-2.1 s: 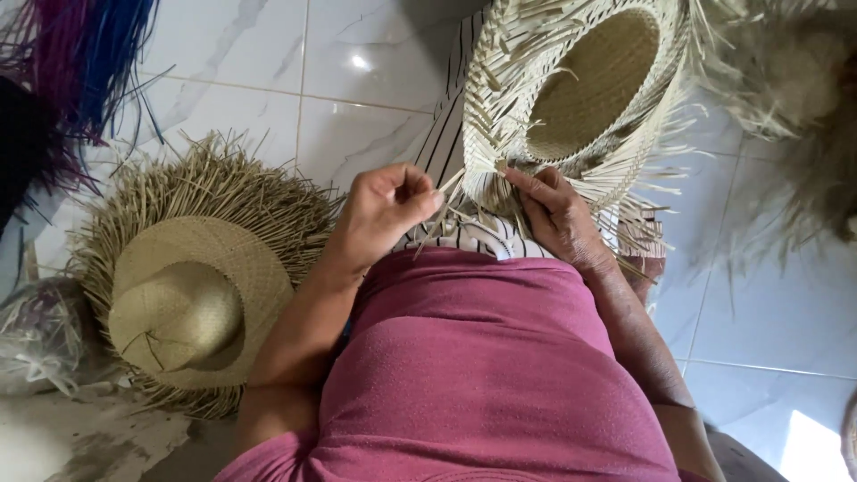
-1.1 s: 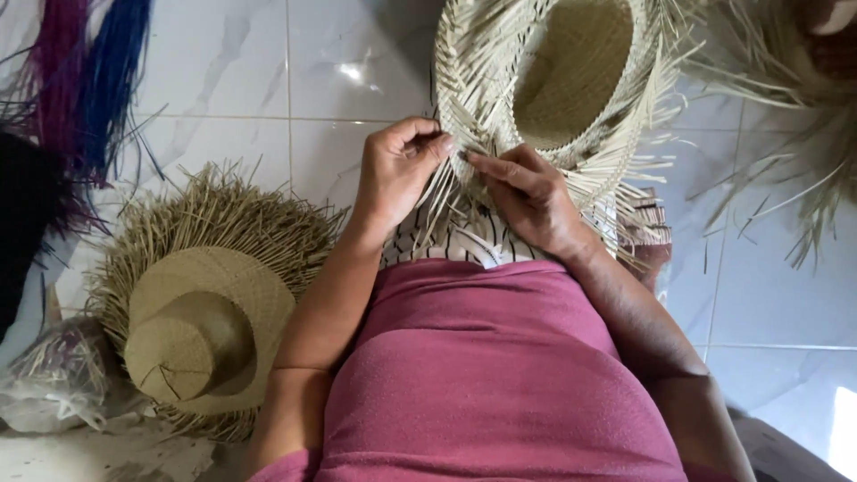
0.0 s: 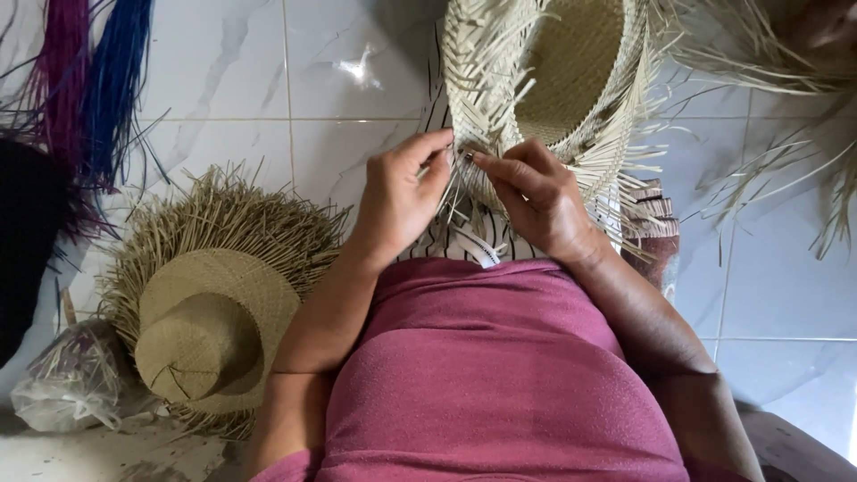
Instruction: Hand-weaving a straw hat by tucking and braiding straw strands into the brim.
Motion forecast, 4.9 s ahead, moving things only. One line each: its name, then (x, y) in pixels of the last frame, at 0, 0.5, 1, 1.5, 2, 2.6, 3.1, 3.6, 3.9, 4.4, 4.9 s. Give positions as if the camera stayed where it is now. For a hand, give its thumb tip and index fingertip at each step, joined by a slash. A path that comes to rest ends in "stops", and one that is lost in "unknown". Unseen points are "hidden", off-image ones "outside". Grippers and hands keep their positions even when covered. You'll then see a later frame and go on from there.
left hand: (444, 155)/(455, 136) (450, 161)/(458, 141) (444, 150)/(463, 139) (452, 167)/(451, 158) (458, 152)/(452, 143) (446, 148)/(437, 113) (467, 146)/(465, 157) (446, 147)/(451, 148) (439, 152)/(438, 147) (447, 134)/(436, 151) (460, 147)/(455, 142)
right hand: (496, 174)/(480, 162) (493, 173)/(481, 165) (491, 172)/(490, 165) (487, 174)/(488, 166) (483, 177)/(483, 167) (487, 169)/(476, 155) (488, 173)/(465, 153) (511, 191)/(483, 164) (510, 189)/(481, 161) (504, 188)/(475, 163) (496, 187)/(478, 168)

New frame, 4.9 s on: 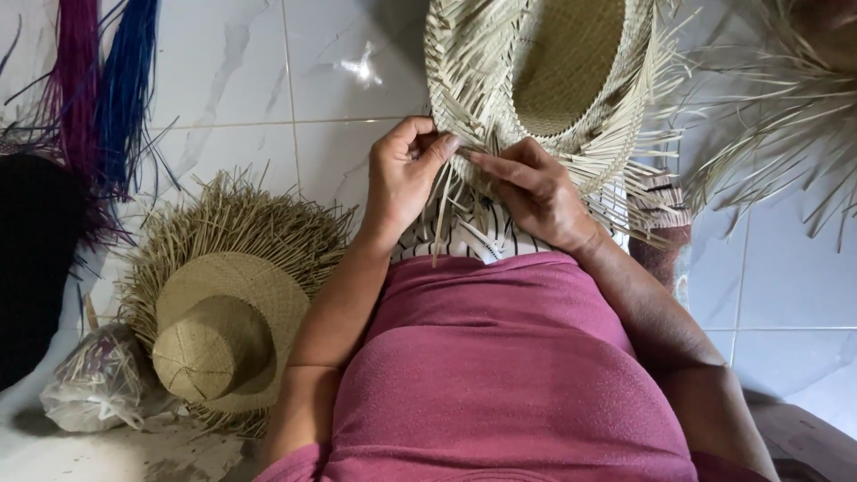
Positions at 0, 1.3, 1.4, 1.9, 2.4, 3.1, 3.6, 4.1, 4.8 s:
partly woven pale straw hat: (548, 74) (558, 81) stops
left hand: (458, 139)/(452, 134) (454, 155)/(465, 137) (453, 152)/(467, 138) (451, 153)/(465, 129) (461, 165)/(472, 161) (436, 137)/(451, 144) (443, 139)/(460, 142) (452, 161)/(461, 160) (455, 152)/(453, 147)

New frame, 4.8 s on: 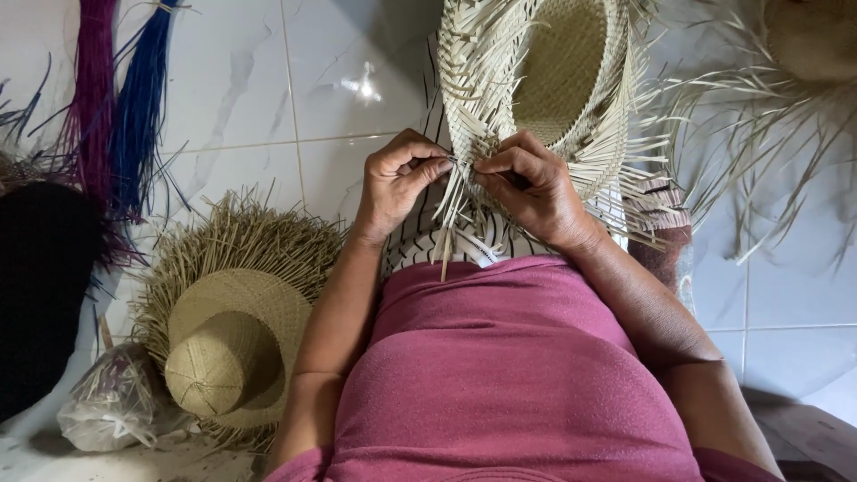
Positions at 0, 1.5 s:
partly woven pale straw hat: (542, 86) (526, 73)
right hand: (481, 177)/(480, 170) (508, 184)/(475, 160)

